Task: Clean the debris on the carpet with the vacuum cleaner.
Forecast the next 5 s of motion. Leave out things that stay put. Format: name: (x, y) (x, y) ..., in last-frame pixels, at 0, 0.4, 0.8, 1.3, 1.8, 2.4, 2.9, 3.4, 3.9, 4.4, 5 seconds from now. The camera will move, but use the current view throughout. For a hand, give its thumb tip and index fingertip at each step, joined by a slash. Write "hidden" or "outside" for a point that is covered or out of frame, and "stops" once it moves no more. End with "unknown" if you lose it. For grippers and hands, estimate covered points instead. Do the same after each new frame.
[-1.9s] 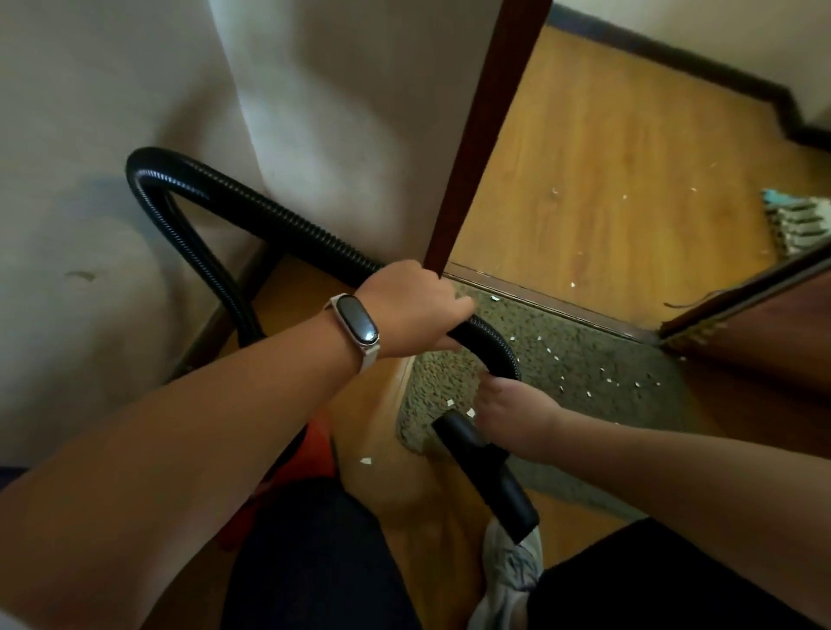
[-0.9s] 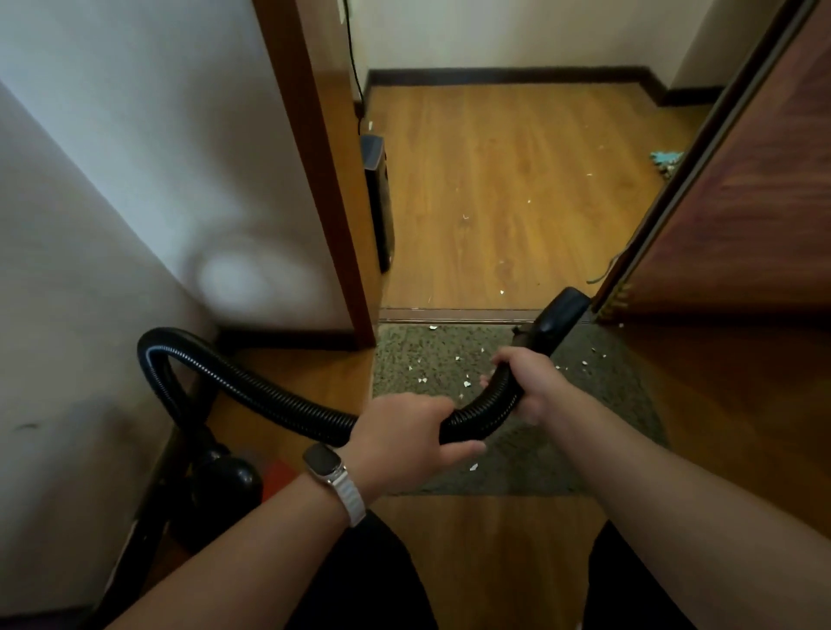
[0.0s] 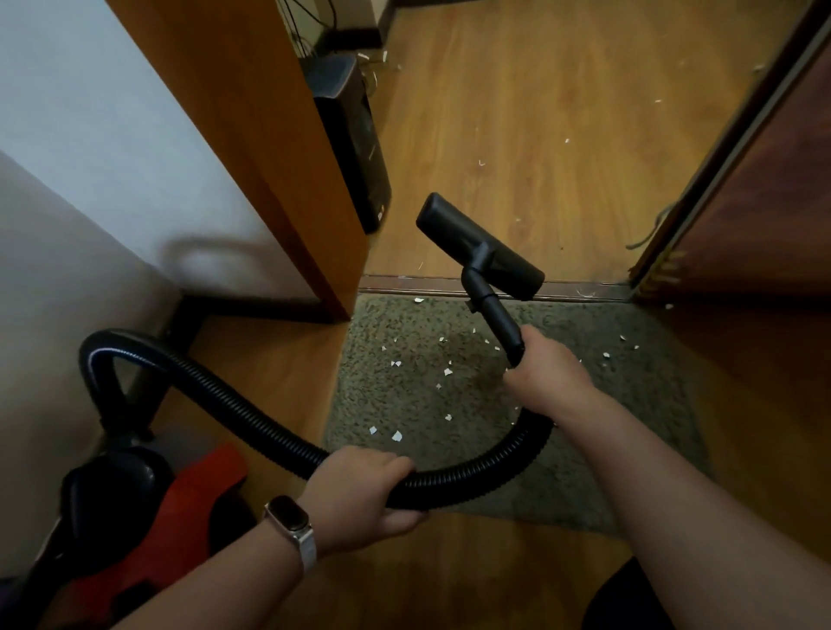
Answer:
black vacuum hose with floor nozzle: (493, 312) (463, 332) (492, 337) (446, 351) (431, 338) (427, 332) (319, 356) (214, 382) (258, 380) (291, 375) (294, 370)
red and black vacuum canister: (156, 520) (156, 520) (156, 520) (156, 520) (156, 520) (156, 520) (156, 520) (140, 530) (175, 486) (216, 471) (224, 457)
left hand: (426, 514)/(405, 489) (500, 623)/(474, 571) (447, 509)/(442, 487) (356, 324)/(321, 282) (367, 319)/(361, 321) (335, 337)/(326, 326) (134, 452)/(124, 436) (100, 477)/(108, 493) (156, 431)/(157, 444) (188, 413)/(185, 430) (175, 424)/(171, 410)
right hand: (516, 368)/(515, 343) (495, 389)/(507, 368) (543, 398)/(534, 374) (542, 418)/(514, 384) (462, 404)/(477, 384) (450, 390)/(452, 371) (350, 404)/(348, 372) (251, 415)/(242, 387) (292, 416)/(285, 388) (322, 416)/(315, 386) (319, 413)/(320, 385)

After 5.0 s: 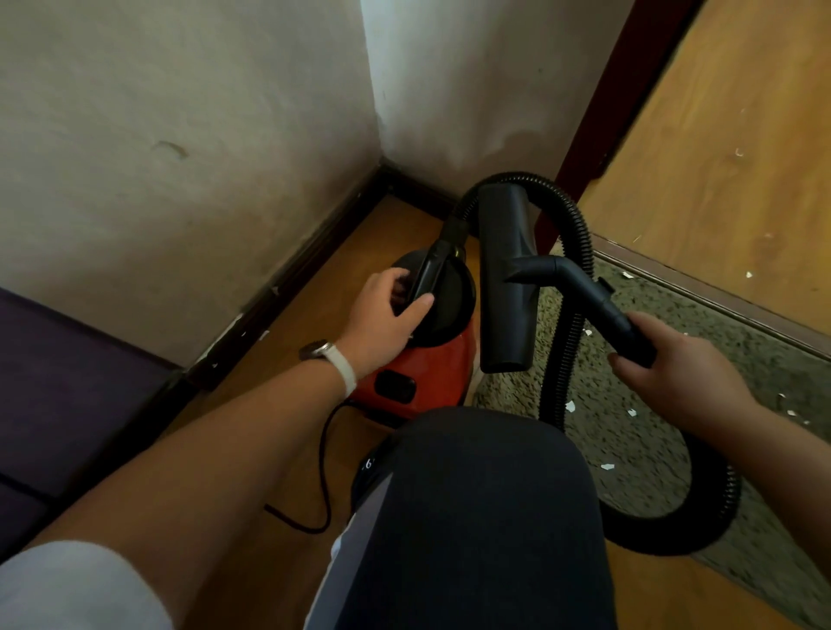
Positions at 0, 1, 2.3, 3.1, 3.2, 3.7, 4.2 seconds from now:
black vacuum hose with floor nozzle: (591, 297) (557, 305) outside outside outside (738, 339) (661, 347)
left hand: (428, 297)/(412, 279) (409, 386)/(424, 299) (615, 453)/(629, 408) (674, 419)/(667, 392) (662, 421)/(656, 395) (613, 420)/(606, 395) (574, 416)/(574, 392)
right hand: (610, 357)/(617, 327) (578, 362)/(579, 331) outside outside outside (754, 385)/(755, 367) (679, 385)/(673, 369)

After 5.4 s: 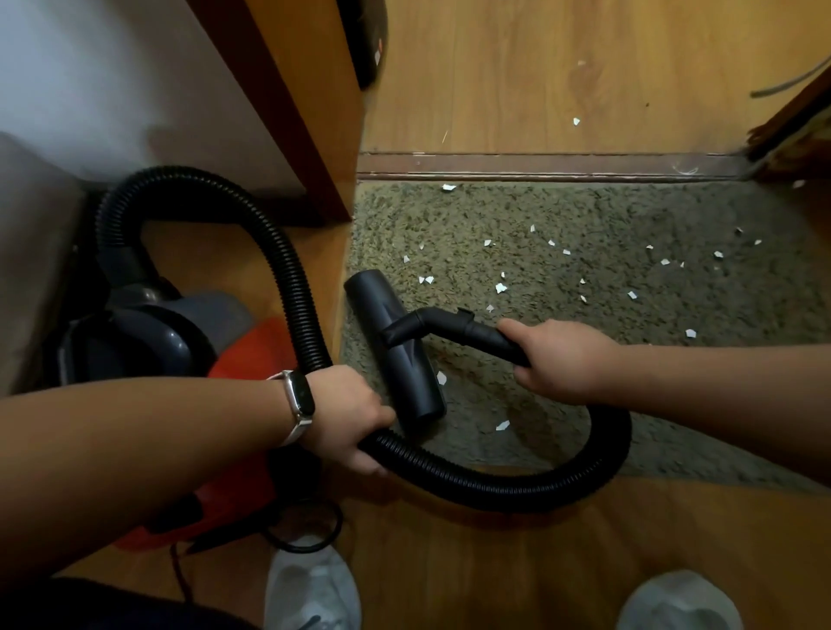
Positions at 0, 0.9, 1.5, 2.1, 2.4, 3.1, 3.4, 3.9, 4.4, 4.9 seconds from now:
black vacuum hose with floor nozzle: (461, 329) (445, 356) (527, 299) (484, 350) (525, 309) (504, 328) (529, 314) (508, 323) (504, 313) (485, 264)
left hand: (386, 467)/(376, 421) (379, 460)/(371, 413) (415, 435)/(397, 391) (407, 447)/(396, 402) (423, 431)/(408, 389) (433, 425)/(418, 384) (439, 419)/(418, 379) (434, 419)/(414, 379) (431, 414)/(412, 375) (413, 397)/(394, 360)
right hand: (512, 362)/(507, 338) (502, 385)/(485, 357) (573, 338)/(570, 317) (537, 376)/(538, 356) (575, 345)/(582, 332) (561, 357)/(561, 342) (579, 347)/(580, 335) (564, 349)/(556, 330) (559, 340)/(548, 316) (532, 290)/(523, 269)

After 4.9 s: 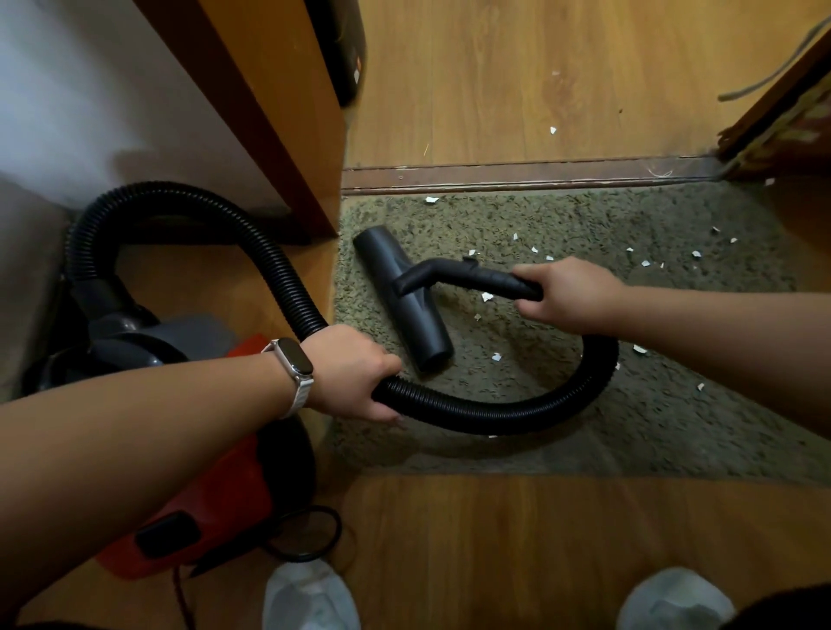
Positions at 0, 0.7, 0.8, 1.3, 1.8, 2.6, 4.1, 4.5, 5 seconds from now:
black vacuum hose with floor nozzle: (467, 275) (472, 269) (448, 282) (502, 240) (500, 207) (499, 256) (491, 233) (453, 297) (544, 262)
left hand: (402, 411)/(383, 374) (408, 393)/(385, 360) (400, 397)/(381, 365) (420, 378)/(391, 344) (414, 376)/(383, 344) (420, 382)/(393, 346) (392, 383)/(363, 349) (396, 393)/(375, 357) (439, 372)/(411, 336)
right hand: (515, 299)/(505, 278) (519, 293)/(515, 276) (496, 302)/(490, 285) (546, 270)/(541, 257) (530, 238)/(530, 232) (543, 285)/(539, 276) (532, 263)/(526, 251) (504, 314)/(492, 297) (591, 290)/(585, 280)

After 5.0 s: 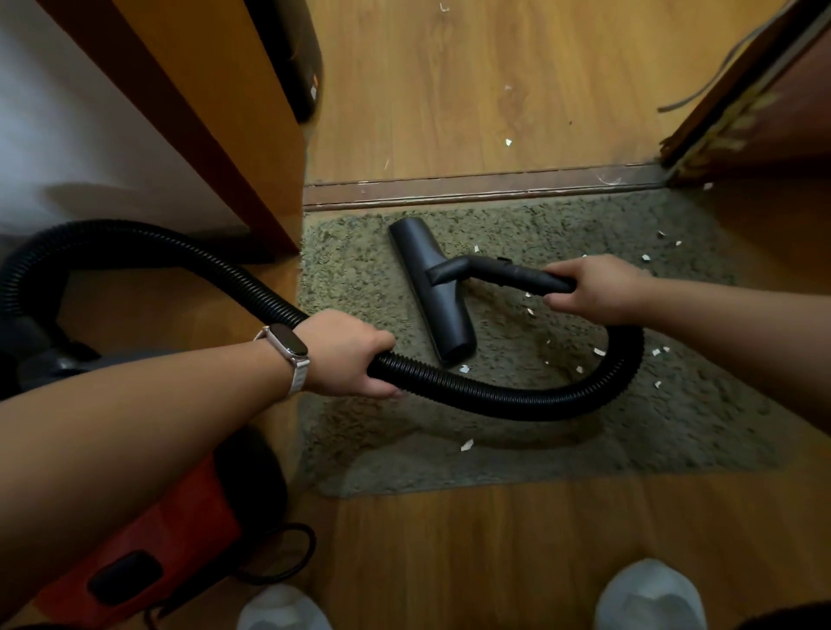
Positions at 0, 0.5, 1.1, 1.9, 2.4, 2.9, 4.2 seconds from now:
black vacuum hose with floor nozzle: (500, 273) (519, 286) (567, 288) (536, 323) (538, 340) (529, 371) (562, 348)
left hand: (403, 386)/(375, 352) (425, 396)/(404, 358) (426, 404)/(405, 363) (442, 439)/(416, 400) (450, 455)/(427, 408) (424, 480)/(405, 426) (453, 476)/(425, 430)
right hand: (546, 297)/(541, 287) (570, 316)/(568, 308) (606, 324)/(605, 317) (589, 348)/(576, 326) (594, 363)/(583, 350) (592, 384)/(562, 354) (626, 363)/(600, 344)

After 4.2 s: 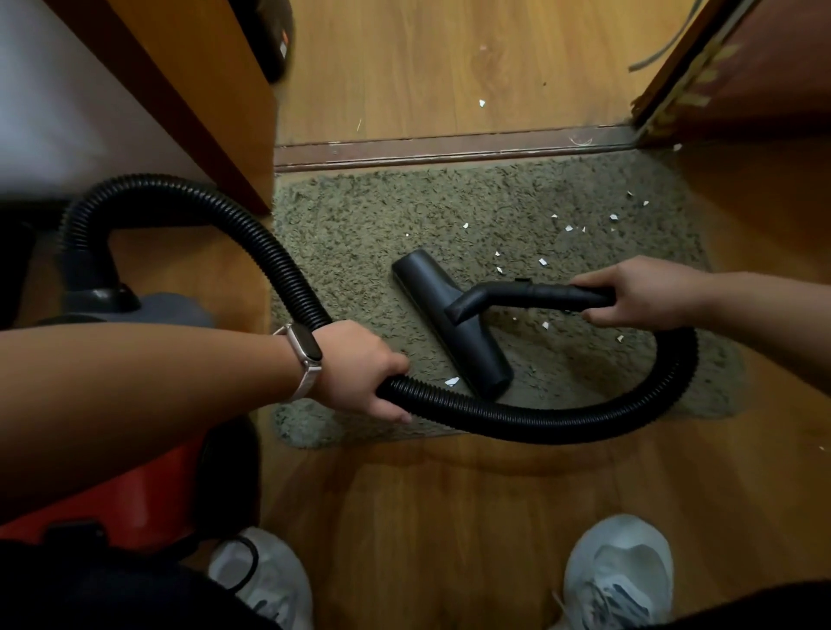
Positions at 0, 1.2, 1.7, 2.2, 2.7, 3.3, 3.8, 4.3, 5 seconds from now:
black vacuum hose with floor nozzle: (522, 295) (527, 294) (563, 245) (491, 300) (543, 242) (429, 241) (470, 217) (488, 208) (452, 218)
left hand: (413, 416)/(389, 375) (415, 418)/(391, 378) (417, 411)/(387, 375) (402, 421)/(380, 378) (408, 407)/(380, 367) (363, 406)/(341, 364) (374, 383)/(350, 344) (379, 375)/(348, 342) (369, 388)/(342, 351)
right hand: (584, 310)/(561, 294) (586, 314)/(565, 295) (606, 275)/(596, 256) (549, 319)/(531, 305) (587, 272)/(576, 256) (476, 259)/(475, 256) (515, 244)/(515, 240) (528, 235)/(526, 224) (494, 240)/(496, 236)

